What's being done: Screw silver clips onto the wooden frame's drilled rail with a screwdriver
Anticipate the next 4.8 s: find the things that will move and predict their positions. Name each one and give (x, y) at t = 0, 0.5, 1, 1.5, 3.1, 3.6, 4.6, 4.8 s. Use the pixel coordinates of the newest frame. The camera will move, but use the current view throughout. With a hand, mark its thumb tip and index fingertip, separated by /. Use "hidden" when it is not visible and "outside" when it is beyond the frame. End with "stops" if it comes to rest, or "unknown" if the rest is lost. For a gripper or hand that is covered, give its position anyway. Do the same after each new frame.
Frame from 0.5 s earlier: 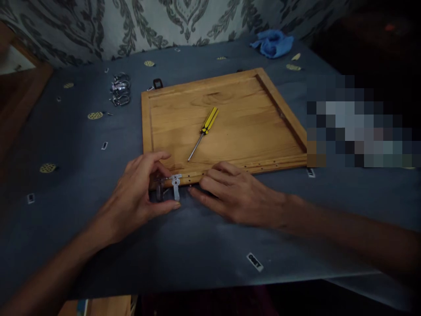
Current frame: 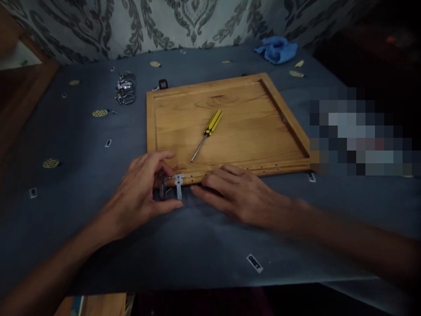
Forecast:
small screw: hidden hidden hidden hidden (204, 202) (181, 181) stops
left hand: (178, 198)/(175, 157) (178, 197)/(176, 158) (178, 198)/(176, 158) (181, 197)/(176, 157) (182, 200)/(177, 159) (183, 201)/(179, 159) (183, 198)/(177, 167) (184, 201)/(179, 157)
right hand: (205, 194)/(197, 192) (200, 191)/(212, 200) (209, 195)/(219, 209) (215, 203)/(208, 209) (209, 198)/(204, 207) (179, 183)/(182, 175) (171, 182)/(176, 166) (172, 172)/(184, 164)

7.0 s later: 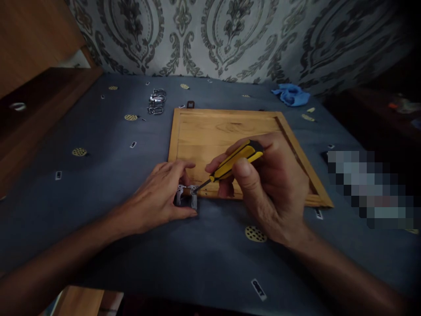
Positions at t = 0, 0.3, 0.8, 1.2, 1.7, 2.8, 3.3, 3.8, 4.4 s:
yellow and black screwdriver: (227, 168) (227, 167) (210, 158) (210, 168) (226, 160) (216, 160) (213, 162) (216, 165) (236, 145)
left hand: (195, 210)/(197, 169) (194, 208)/(196, 171) (195, 207)/(191, 182) (197, 209)/(192, 187) (197, 207)/(190, 185) (196, 208)/(192, 179) (196, 208)/(187, 185) (194, 207)/(189, 181) (192, 208)/(192, 177)
right hand: (231, 159)/(228, 159) (220, 163)/(222, 163) (181, 178)/(210, 166) (186, 189)/(212, 184) (202, 176)/(224, 181) (194, 175)/(220, 178) (203, 179)/(213, 185) (207, 186)/(217, 190) (203, 152)/(227, 154)

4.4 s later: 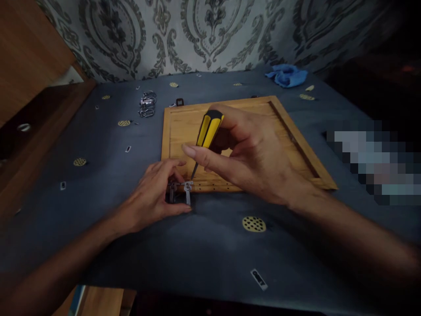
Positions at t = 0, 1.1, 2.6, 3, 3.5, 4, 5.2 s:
yellow and black screwdriver: (206, 138) (197, 159) (199, 155) (197, 157) (192, 163) (195, 161) (201, 146)
left hand: (187, 204)/(184, 174) (190, 205)/(181, 183) (190, 204)/(186, 174) (190, 204)/(185, 174) (192, 206)/(182, 181) (191, 204)/(184, 174) (190, 205)/(186, 172)
right hand: (177, 148)/(204, 148) (187, 173)/(195, 178) (179, 170)/(213, 170) (176, 171)/(206, 173) (181, 177)/(180, 176) (177, 172)/(201, 172) (183, 152)/(206, 160)

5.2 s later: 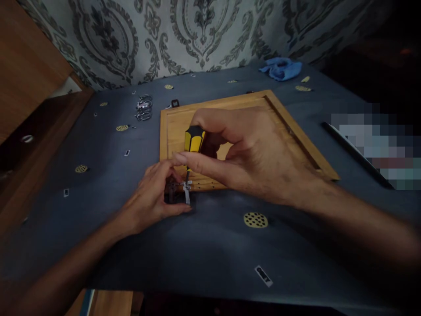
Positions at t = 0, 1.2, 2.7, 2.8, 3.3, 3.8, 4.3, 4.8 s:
yellow and black screwdriver: (193, 145) (187, 156) (191, 149) (190, 148) (192, 147) (185, 155) (184, 159) (187, 160)
left hand: (190, 204)/(184, 172) (191, 203)/(184, 172) (190, 204)/(180, 180) (191, 204)/(180, 179) (189, 204)/(181, 176) (189, 202)/(179, 180) (191, 202)/(183, 175) (190, 203)/(181, 178)
right hand: (175, 152)/(198, 158) (171, 167)/(200, 164) (173, 157)/(210, 158) (174, 156)/(214, 158) (178, 155)/(209, 159) (173, 168)/(173, 163) (163, 172)/(200, 166) (175, 172)/(199, 176)

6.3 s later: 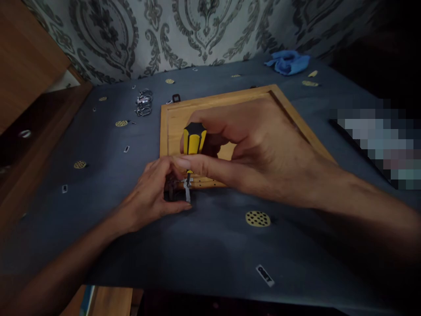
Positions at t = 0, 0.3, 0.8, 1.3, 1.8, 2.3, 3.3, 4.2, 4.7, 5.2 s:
yellow and black screwdriver: (193, 144) (190, 148) (187, 156) (187, 154) (205, 131) (195, 146) (196, 145) (189, 154) (190, 153) (193, 153)
left hand: (190, 200)/(178, 181) (190, 200)/(179, 180) (190, 200)/(182, 174) (190, 200)/(183, 173) (189, 201)/(181, 174) (191, 201)/(178, 181) (190, 200)/(180, 180) (191, 200)/(184, 170) (191, 199)/(181, 182) (190, 200)/(182, 177)
right hand: (170, 156)/(202, 162) (171, 159)/(212, 163) (176, 171)/(175, 170) (172, 171)/(174, 161) (171, 141)/(192, 146) (171, 156)/(193, 160) (173, 156)/(192, 158) (166, 169)/(181, 165) (169, 168)/(206, 161) (166, 168)/(198, 165)

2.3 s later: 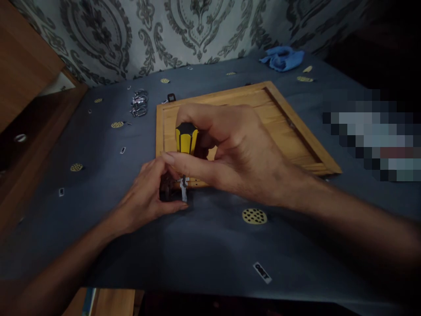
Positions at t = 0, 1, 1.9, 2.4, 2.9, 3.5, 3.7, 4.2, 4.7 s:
yellow and black screwdriver: (185, 145) (186, 143) (179, 153) (180, 151) (183, 152) (189, 132) (185, 138) (187, 138) (183, 144)
left hand: (188, 200)/(174, 181) (187, 199)/(176, 180) (187, 199)/(180, 170) (187, 199)/(177, 182) (187, 199)/(178, 176) (187, 201)/(179, 170) (186, 201)/(177, 174) (187, 200)/(175, 178) (187, 200)/(175, 180)
right hand: (162, 155)/(184, 158) (163, 155)/(183, 157) (157, 168)/(172, 164) (160, 167)/(196, 159) (155, 167)/(188, 163) (153, 144)/(188, 146) (158, 146)/(187, 151) (153, 152)/(182, 156) (146, 159)/(185, 159)

